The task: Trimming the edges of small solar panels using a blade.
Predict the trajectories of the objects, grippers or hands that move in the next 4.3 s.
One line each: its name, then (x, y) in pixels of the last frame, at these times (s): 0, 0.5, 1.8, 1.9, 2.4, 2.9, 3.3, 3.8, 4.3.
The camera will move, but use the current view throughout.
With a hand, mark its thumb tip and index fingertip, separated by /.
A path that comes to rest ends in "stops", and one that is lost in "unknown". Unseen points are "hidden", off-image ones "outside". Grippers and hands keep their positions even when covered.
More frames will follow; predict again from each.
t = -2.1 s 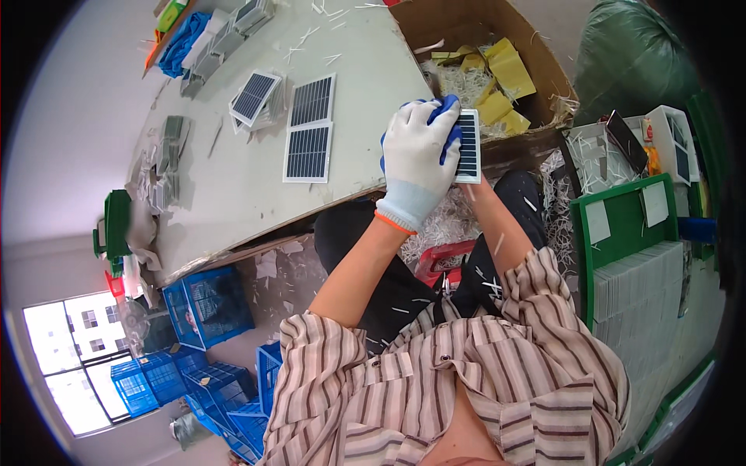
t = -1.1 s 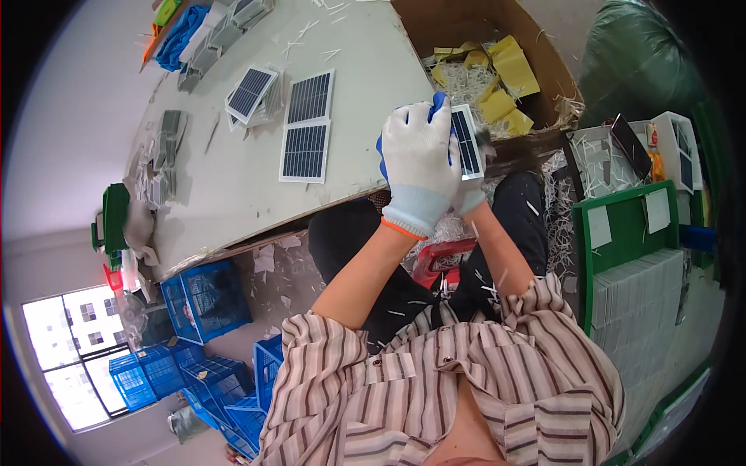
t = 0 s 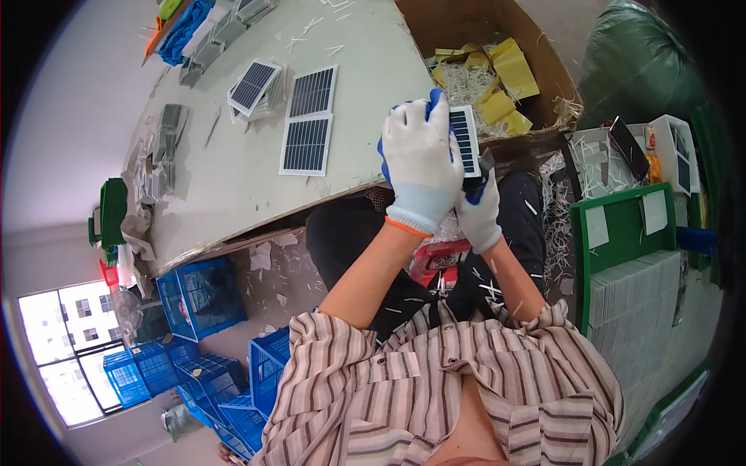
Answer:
small white-edged solar panel: (450, 143) (453, 145) (449, 143) (459, 141) (451, 151) (444, 144) (516, 162) (548, 207) (538, 229)
black-handled blade: (483, 169) (518, 148) (482, 165) (486, 134) (484, 152) (477, 146) (590, 172) (609, 220) (575, 242)
left hand: (447, 137)/(440, 99) (453, 138)/(456, 103) (442, 133)/(442, 101) (451, 135)/(450, 101) (445, 145)/(450, 107) (430, 142)/(440, 108) (447, 156)/(447, 110) (471, 153)/(494, 138) (520, 224)/(521, 221)
right hand: (454, 175)/(463, 155) (492, 160)/(479, 165) (449, 177)/(456, 157) (445, 145)/(457, 126) (461, 163)/(461, 161) (473, 154)/(478, 124) (548, 177)/(546, 165) (574, 227)/(572, 219) (554, 243)/(560, 235)

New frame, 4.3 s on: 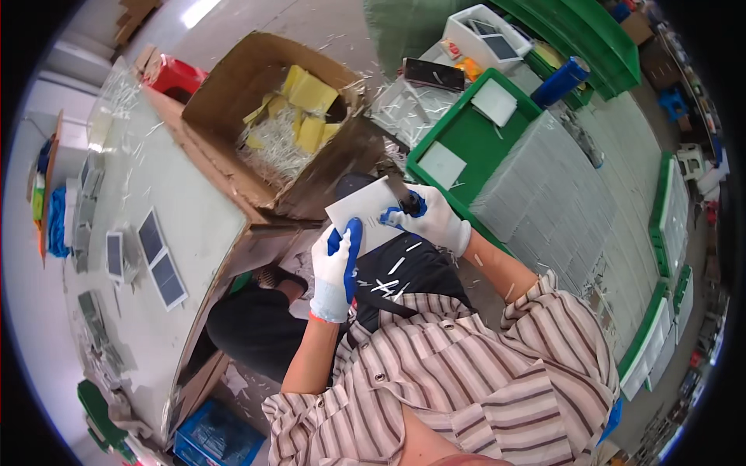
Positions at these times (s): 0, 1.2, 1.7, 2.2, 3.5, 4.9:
small white-edged solar panel: (367, 217) (550, 120) hidden hidden hidden hidden
black-handled blade: (407, 198) (554, 104) (567, 107) (564, 115) (214, 354) (226, 397)
left hand: (348, 226)/(354, 220) (364, 251)/(369, 237) (359, 253)/(365, 242) (359, 256)/(364, 243) (410, 283)/(425, 276) (343, 342)/(363, 326)
right hand: (387, 216)/(389, 205) (554, 122)/(555, 115) (558, 120)/(561, 118) (553, 122)/(558, 123) (226, 390)/(233, 370) (230, 429)/(232, 411)

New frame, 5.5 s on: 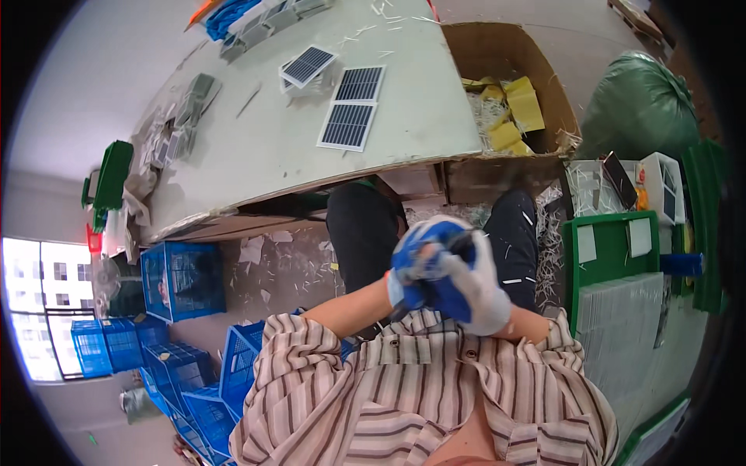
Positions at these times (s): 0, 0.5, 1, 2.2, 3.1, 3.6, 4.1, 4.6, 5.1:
small white-edged solar panel: (347, 126) (363, 136) (460, 139) (477, 137) (474, 142) (481, 141) (475, 140) stops
black-handled blade: (449, 246) (502, 221) (500, 163) hidden (481, 184) (494, 136) (492, 143) (491, 151) (492, 175)
left hand: (438, 258)/(450, 256) (352, 147)/(348, 125) (442, 137)/(452, 111) (471, 136)/(477, 108) (468, 136)/(485, 111) (470, 137)/(475, 107) (473, 138)/(481, 111) (464, 134)/(475, 110) (467, 135)/(475, 108)
right hand: (437, 251)/(428, 229) (508, 229)/(493, 235) (479, 174)/(484, 174) (487, 133)/(464, 121) (460, 197)/(461, 191) (463, 147)/(470, 139) (457, 140)/(463, 131) (468, 165)/(468, 161) (462, 172)/(473, 165)

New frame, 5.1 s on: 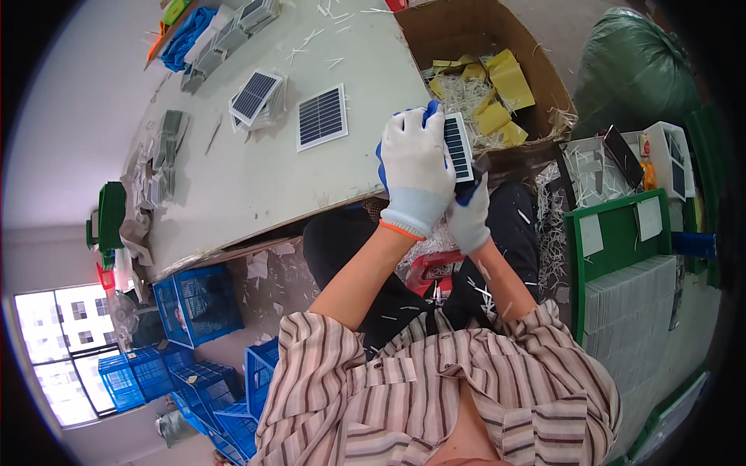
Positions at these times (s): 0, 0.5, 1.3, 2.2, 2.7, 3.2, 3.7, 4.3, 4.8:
small white-edged solar panel: (444, 150) (448, 155) (562, 191) (554, 218) (598, 223) hidden hidden hidden hidden
small white-edged solar panel: (322, 118) (322, 118) (322, 118) (322, 118) (322, 118) (322, 118) (358, 129) (454, 149) (451, 146)
black-handled blade: (477, 175) (483, 130) (601, 205) (568, 262) (595, 282) (604, 213) (501, 265) (487, 148) (483, 169)
left hand: (436, 143)/(440, 109) (444, 149)/(451, 106) (517, 208)/(521, 198) (531, 240)/(522, 235) (462, 228)/(460, 194) (446, 252)/(461, 227) (373, 134)/(368, 102) (444, 141)/(445, 110) (448, 137)/(439, 98)
right hand: (443, 176)/(454, 166) (456, 141)/(467, 126) (579, 204)/(585, 222) (573, 237)/(576, 248) (612, 240)/(611, 253) (598, 225)/(606, 223) (498, 269)/(493, 269) (462, 160)/(461, 157) (453, 180)/(465, 158)

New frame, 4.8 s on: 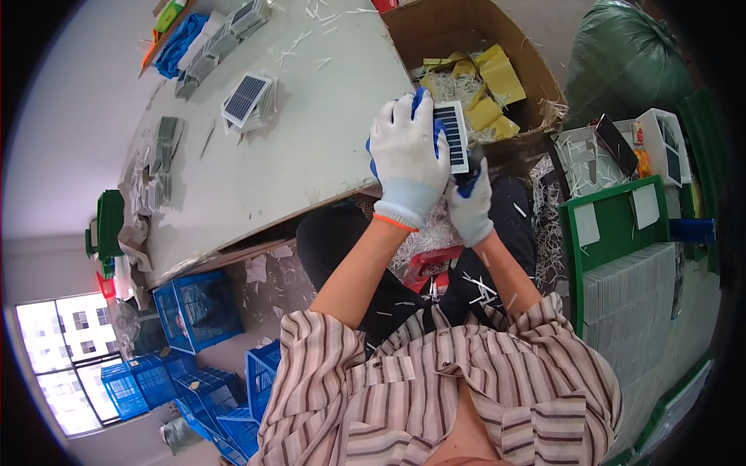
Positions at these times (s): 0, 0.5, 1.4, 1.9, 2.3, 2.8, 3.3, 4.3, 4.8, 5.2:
small white-edged solar panel: (438, 140) (434, 142) (447, 141) (484, 99) (429, 148) (435, 136) (433, 137) (436, 142) (431, 138) (447, 143)
black-handled blade: (473, 163) (467, 151) (518, 124) (550, 109) (480, 152) (469, 137) (466, 166) (444, 212) (450, 172) (455, 134)
left hand: (436, 131)/(424, 93) (415, 137)/(413, 99) (435, 137)/(438, 100) (446, 172)/(443, 134) (411, 151)/(415, 116) (426, 132)/(430, 102) stops
right hand: (443, 175)/(455, 153) (441, 161)/(440, 150) (434, 125)/(428, 118) (521, 102)/(514, 101) (457, 164)/(456, 159) (445, 161)/(442, 155) (433, 179)/(448, 161) (431, 223)/(436, 209) (416, 128)/(426, 119) (458, 150)/(454, 121)

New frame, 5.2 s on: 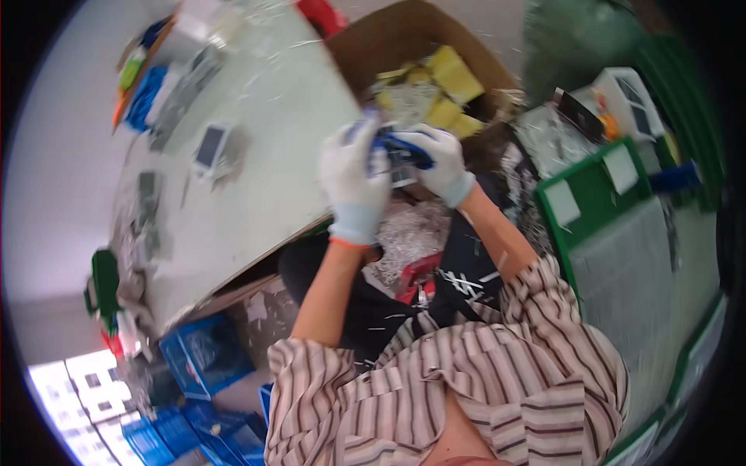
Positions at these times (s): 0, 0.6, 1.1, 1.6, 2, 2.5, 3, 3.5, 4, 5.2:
small white-edged solar panel: (394, 157) (581, 177) hidden hidden hidden hidden hidden hidden hidden hidden
black-handled blade: (402, 146) (599, 203) (570, 187) (515, 206) (454, 192) (438, 209) (442, 220) (441, 210) (457, 218) (429, 175)
stack of small solar panels: (213, 150) (213, 150) (218, 147) (233, 149) (250, 147) (253, 143) (257, 142) (246, 155) (224, 159) (232, 162)
small white-edged solar panel: hidden hidden hidden hidden hidden hidden (269, 135) (274, 146) (266, 147) (371, 161)
small white-edged solar panel: hidden hidden hidden (238, 142) (266, 140) (279, 143) (279, 143) (279, 143) (271, 149) (295, 159)
left hand: (373, 150)/(367, 121) (335, 149)/(332, 116) (225, 144)/(195, 132) (231, 133)/(209, 130) (259, 124)/(236, 107) (254, 126)/(247, 106) (256, 123)/(248, 103) (265, 129)/(249, 112) (287, 165)/(253, 129) (380, 161)/(364, 123)
right hand: (410, 160)/(398, 134) (582, 201)/(588, 201) (565, 201)/(567, 196) (508, 221)/(506, 213) (439, 212)/(438, 209) (421, 217)/(428, 221) (422, 229)/(424, 231) (425, 222)/(429, 224) (440, 233)/(440, 231) (413, 191)/(416, 187)

